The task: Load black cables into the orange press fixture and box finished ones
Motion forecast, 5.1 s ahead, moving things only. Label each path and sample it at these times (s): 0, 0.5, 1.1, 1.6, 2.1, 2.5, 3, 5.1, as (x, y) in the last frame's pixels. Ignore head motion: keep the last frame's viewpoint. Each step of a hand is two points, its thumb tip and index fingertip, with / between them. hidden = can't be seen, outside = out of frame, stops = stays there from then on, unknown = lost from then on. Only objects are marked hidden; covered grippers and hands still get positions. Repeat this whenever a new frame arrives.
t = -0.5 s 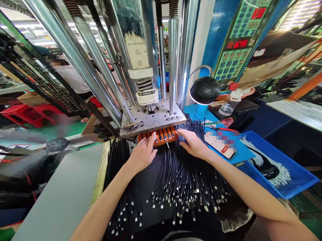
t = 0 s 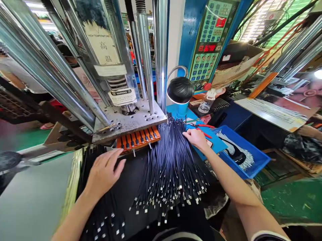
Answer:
pair of black cables: hidden hidden (111, 192) hidden hidden (43, 191) (80, 184) (81, 173)
left hand: (122, 159)/(122, 149) (81, 165)/(84, 171) (74, 168)/(73, 179) (49, 174)/(77, 166) (86, 156)/(96, 154) (74, 154)/(82, 152) (71, 171)/(73, 176) (144, 119)/(145, 118)
right hand: (184, 133)/(188, 139) (181, 133)/(182, 133) (129, 178)/(136, 184) (95, 186)/(91, 187) (96, 177)/(106, 180) (116, 181)/(118, 182) (144, 185)/(148, 183) (149, 113)/(148, 116)

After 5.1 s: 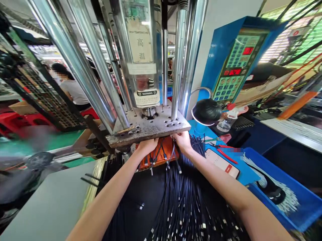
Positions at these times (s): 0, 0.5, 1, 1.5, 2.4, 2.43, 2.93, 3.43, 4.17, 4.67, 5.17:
bunch of black cables: (157, 151) (181, 184) (28, 221) (45, 220) outside stops
pair of black cables: (103, 185) (103, 185) (103, 185) (113, 203) (131, 162) (130, 163) (136, 153) (138, 156) stops
pair of black cables: hidden hidden hidden hidden hidden hidden hidden hidden hidden (143, 169) (147, 146)
left hand: (166, 135)/(165, 134) (184, 186)/(183, 184) (15, 236)/(38, 207) (53, 224)/(42, 230) (142, 167)/(146, 166) (143, 168)/(147, 166) (145, 164)/(148, 152) (142, 144)/(140, 139) (124, 161)/(125, 165) (145, 153)/(146, 153) (144, 125)/(135, 128)
right hand: (171, 129)/(169, 132) (216, 152)/(213, 153) (207, 193)/(203, 189) (125, 201)/(127, 197) (141, 145)/(143, 150) (141, 145)/(143, 151) (148, 142)/(147, 143) (154, 148)/(154, 146) (175, 160)/(176, 162) (144, 165)/(147, 173) (150, 163)/(153, 166)

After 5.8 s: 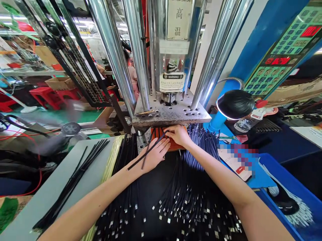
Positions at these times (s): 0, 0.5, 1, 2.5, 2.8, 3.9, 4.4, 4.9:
pair of black cables: (153, 146) (166, 138) stops
pair of black cables: hidden hidden hidden (167, 135) (174, 133) (179, 141) (175, 135) (169, 135)
left hand: (164, 158)/(171, 145) (170, 131)/(168, 128) (151, 132)/(150, 131) (172, 114)/(170, 118) (175, 109)/(177, 115) (175, 157)/(180, 147) unknown
right hand: (166, 134)/(163, 134) (169, 125)/(167, 126) (182, 133)/(183, 133) (170, 141)/(164, 140) (169, 142)/(165, 145) (175, 133)/(171, 132) (175, 133)/(175, 133) (170, 145)/(169, 142)

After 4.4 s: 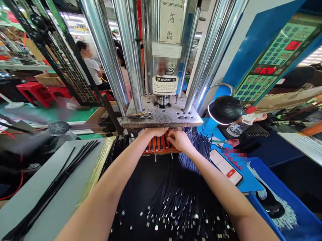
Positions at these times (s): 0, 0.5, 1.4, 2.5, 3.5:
pair of black cables: (168, 138) (161, 138) (167, 140) stops
pair of black cables: hidden hidden hidden (167, 140) (176, 144)
right hand: (168, 136)/(168, 136) (162, 149)/(161, 145) (194, 149)/(196, 154) (162, 158)/(165, 165) (176, 135)/(173, 133)

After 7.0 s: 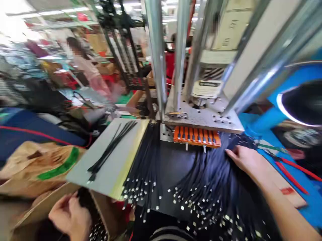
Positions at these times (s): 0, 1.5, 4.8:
right hand: (226, 151)/(234, 157) (214, 157)/(211, 159) (293, 161)/(285, 155)

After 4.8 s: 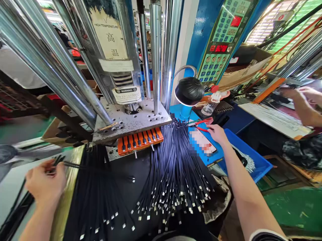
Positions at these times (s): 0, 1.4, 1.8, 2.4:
pair of black cables: (126, 141) (125, 141) (145, 139) (143, 164)
pair of black cables: (136, 139) (136, 137) (146, 139) (143, 164)
pair of black cables: (146, 137) (146, 134) (146, 139) (143, 164)
pair of black cables: (154, 134) (155, 133) (146, 138) (143, 164)
black plastic molding runner: hidden hidden (160, 120) (227, 156)
right hand: (208, 129)/(204, 127) (138, 110)/(139, 108) (164, 121)/(162, 120) (229, 157)/(228, 159)

